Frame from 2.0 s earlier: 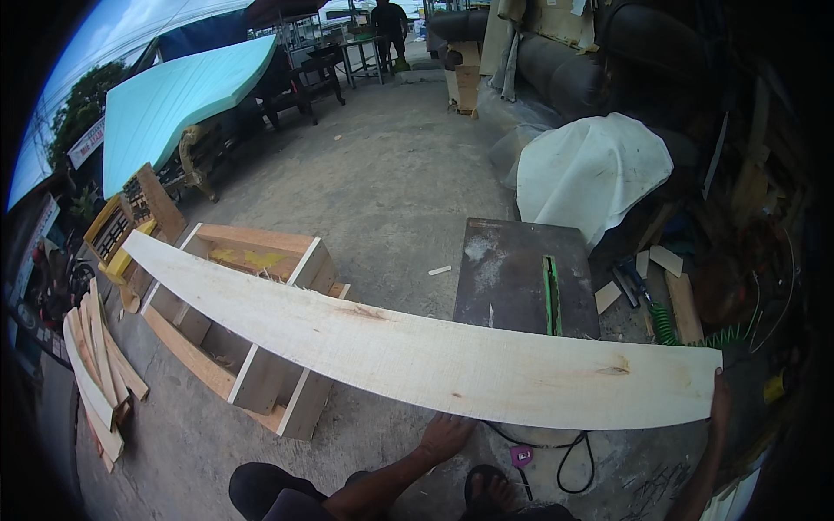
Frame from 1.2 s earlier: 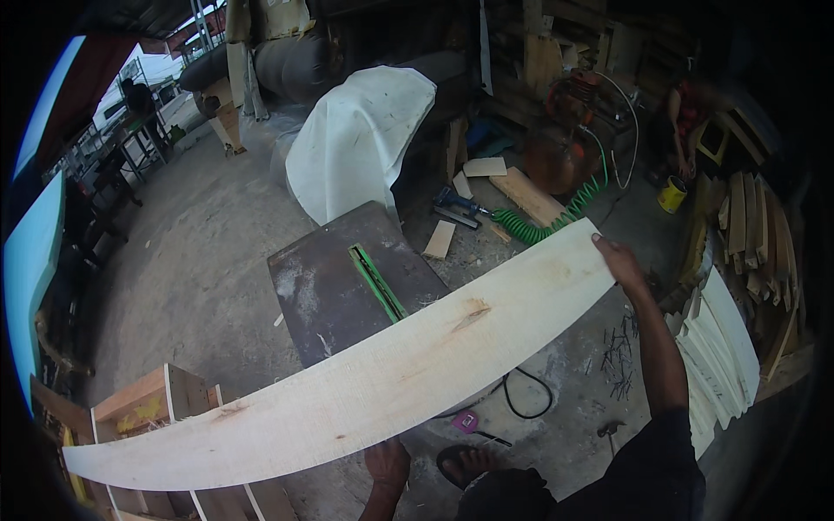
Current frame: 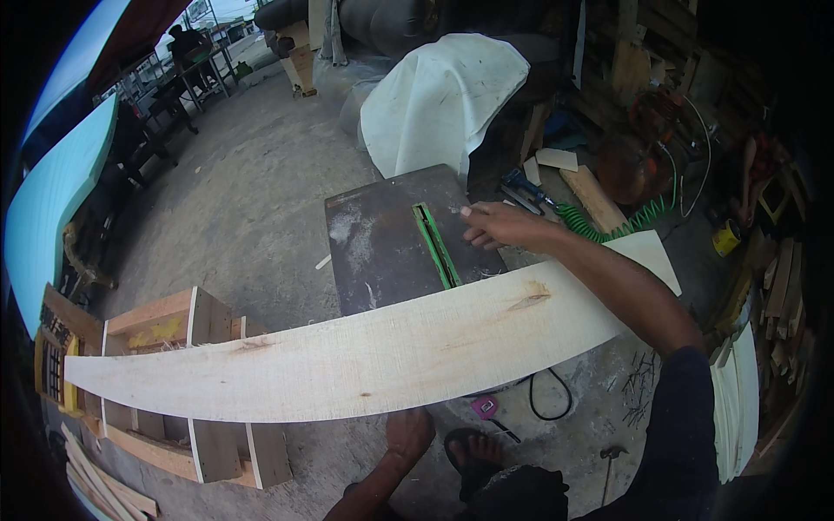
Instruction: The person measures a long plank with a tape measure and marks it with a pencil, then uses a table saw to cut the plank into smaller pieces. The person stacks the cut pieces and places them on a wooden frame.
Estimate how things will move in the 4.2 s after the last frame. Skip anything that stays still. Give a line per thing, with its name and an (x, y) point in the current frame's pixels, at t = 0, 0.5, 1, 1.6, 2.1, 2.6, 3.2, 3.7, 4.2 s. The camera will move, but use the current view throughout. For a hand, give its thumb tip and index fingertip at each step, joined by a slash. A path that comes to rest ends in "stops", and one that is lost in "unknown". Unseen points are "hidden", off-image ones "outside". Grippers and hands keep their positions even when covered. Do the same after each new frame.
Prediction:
pink and teal tape measure: (485, 406) (485, 406) (485, 406) (478, 408) (497, 455) (500, 450) (513, 462) (455, 473) (438, 358)
left hand: (426, 415)/(420, 393) (440, 421)/(436, 403) (468, 445)/(476, 432) (480, 438)/(478, 425) (500, 429)/(502, 446) (500, 464)/(504, 431) (529, 464)/(519, 456) (476, 469)/(442, 462) (467, 345)/(436, 352)
right hand: (463, 207)/(469, 213) (529, 192)/(526, 184) (531, 449)/(535, 438) (477, 419)/(478, 399) (486, 465)/(495, 436) (501, 448)/(494, 439) (518, 458)/(514, 449) (693, 449)/(691, 442) outside

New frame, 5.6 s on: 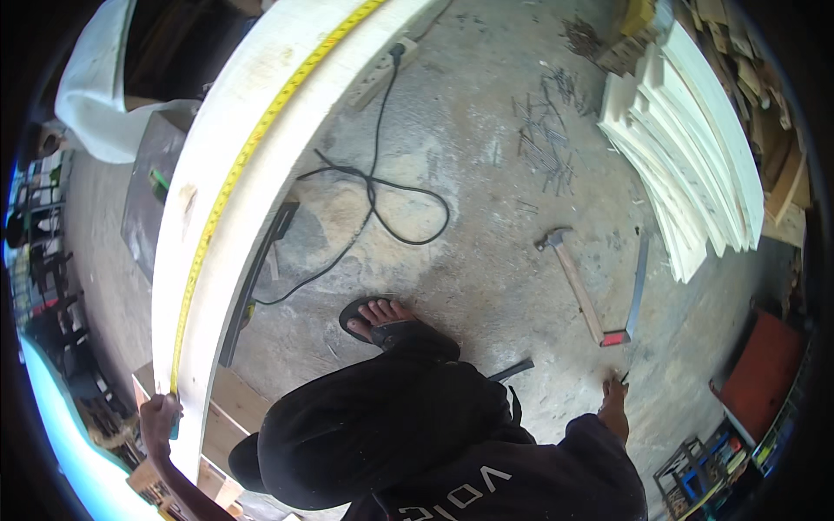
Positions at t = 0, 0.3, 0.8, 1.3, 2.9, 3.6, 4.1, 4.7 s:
pink and teal tape measure: (171, 419) (189, 415) (198, 394) (201, 385) (195, 393) (280, 406) (308, 404) hidden
dark green pencil: (623, 379) (615, 376) (580, 363) (278, 230) (383, 262) hidden hidden (387, 201)
metal try square with red handle: (636, 297) (636, 297) (636, 297) (636, 297) (636, 297) hidden hidden (306, 139)
left hand: (170, 395)/(178, 413) (195, 389)/(194, 401) (208, 379)/(205, 388) (208, 369)/(208, 379) (207, 376)/(205, 389) (279, 415)/(278, 410) (313, 383)/(304, 371) (290, 435)/(237, 403)
right hand: (621, 361)/(631, 367) (617, 331)/(630, 333) (642, 257)/(648, 257) (216, 202)/(228, 206) (269, 273)/(275, 266) (622, 272)/(626, 280) (591, 201)/(596, 209) (276, 286)/(320, 290)

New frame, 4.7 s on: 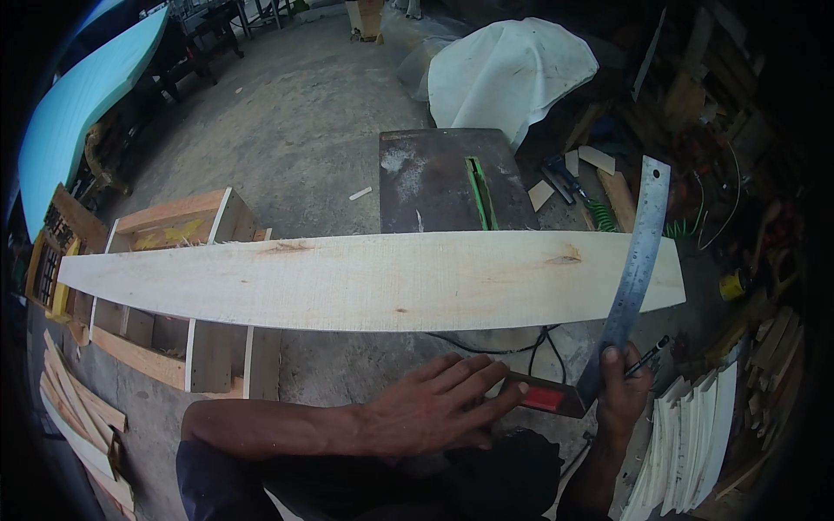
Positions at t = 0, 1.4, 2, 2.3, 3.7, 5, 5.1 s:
long pale wooden plank: (391, 281) (391, 281) (391, 281) (391, 281) (400, 274) (469, 252) (472, 250)
dark green pencil: (646, 357) (472, 340) (541, 301) (492, 259) hidden (514, 413) (514, 413)
metal try square with red handle: (625, 306) (438, 285) (444, 280) (445, 278) (613, 440) (577, 438) (577, 438)
left hand: (484, 432)/(511, 379) (414, 370)/(437, 307) (423, 369)/(443, 308) (422, 370)/(444, 308) (350, 221)/(322, 246) (367, 235)/(349, 260) (365, 236)/(345, 261)
right hand: (607, 349)/(598, 366) (450, 349)/(444, 359) (508, 278)/(502, 291) (468, 241)/(471, 232) (586, 451)/(601, 450) (548, 234)/(550, 244) (546, 233)/(548, 243)

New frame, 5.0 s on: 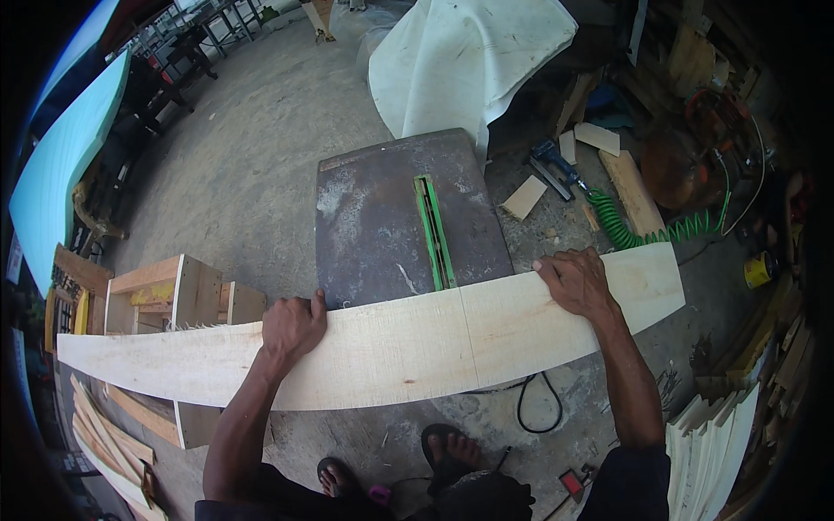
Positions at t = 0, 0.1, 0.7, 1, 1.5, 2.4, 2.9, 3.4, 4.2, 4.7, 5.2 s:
long pale wooden plank: (391, 352) (394, 349) (384, 352) (379, 347) (368, 348) (317, 365) (383, 346) (384, 345) (378, 345) (363, 347) (295, 343)
left hand: (319, 292)/(308, 317) (317, 293)/(305, 317) (307, 299)/(294, 321) (310, 294)/(298, 316) (311, 294)/(298, 314) (318, 290)/(310, 320) (320, 284)/(304, 314) (318, 284)/(302, 314) (317, 283)/(304, 308) (304, 291)/(302, 299) (305, 391)/(346, 377)
right hand: (539, 262)/(545, 270) (537, 261)/(542, 269) (518, 273)/(526, 269) (519, 266)/(527, 265) (517, 260)/(527, 263) (525, 258)/(527, 262) (524, 257)/(528, 266) (522, 258)/(526, 268) (522, 256)/(527, 263) (520, 251)/(526, 258) (537, 232)/(546, 239)

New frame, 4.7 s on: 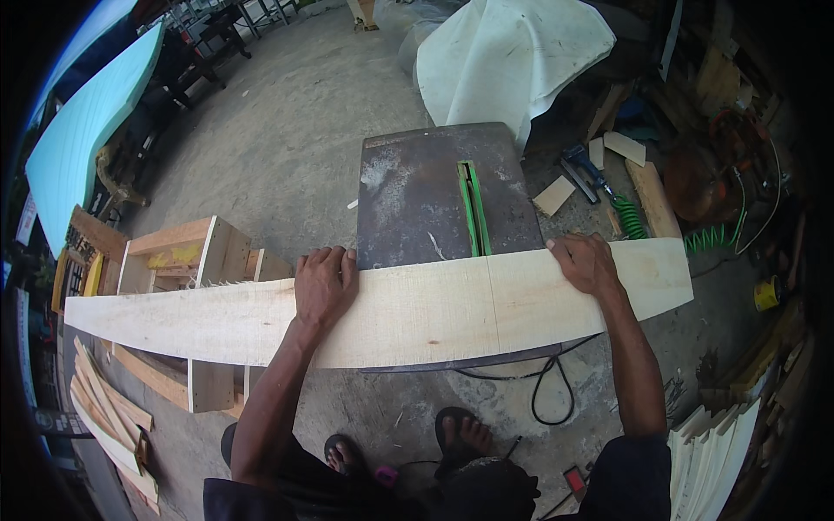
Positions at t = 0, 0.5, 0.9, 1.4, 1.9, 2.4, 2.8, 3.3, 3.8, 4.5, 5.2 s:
long pale wooden plank: (401, 315) (333, 305) (333, 288) (373, 247) (347, 305) (409, 317) (405, 322) (349, 357) (356, 368) (412, 330) (418, 315)
left hand: (349, 255)/(345, 264) (333, 357)/(374, 349) (347, 362)/(399, 346) (398, 381)/(431, 365) (299, 361)/(322, 341) (273, 343)/(282, 328) (273, 355)/(282, 339) (262, 374)/(279, 358) (260, 390)/(274, 371) (243, 361)/(257, 345) (240, 344)/(251, 331)
right hand: (555, 241)/(559, 251) (571, 227)/(578, 235) (580, 213)/(590, 225) (585, 209)/(598, 220) (573, 226)/(578, 230) (549, 244)/(554, 252) (546, 241)/(551, 248) (569, 265)/(580, 274) (563, 269)/(574, 278) (549, 248)/(558, 262) (542, 238)/(549, 253)

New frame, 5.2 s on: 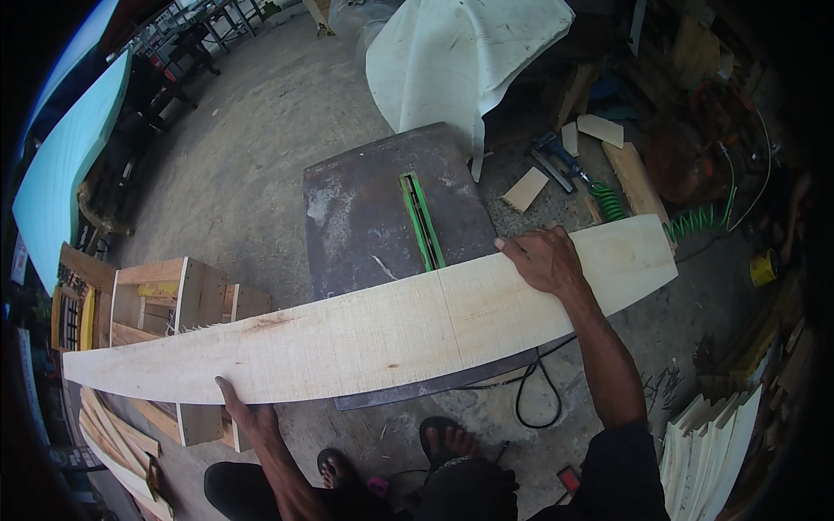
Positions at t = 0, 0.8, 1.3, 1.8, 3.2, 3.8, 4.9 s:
long pale wooden plank: (378, 335) (378, 330) (377, 325) (376, 319) (371, 305) (364, 301) (369, 290)
right hand: (502, 242)/(514, 255) (499, 233)/(511, 247) (497, 227)/(512, 245) (495, 225)/(514, 242) (489, 203)/(507, 222) (488, 199)/(503, 217) (483, 193)/(497, 209)

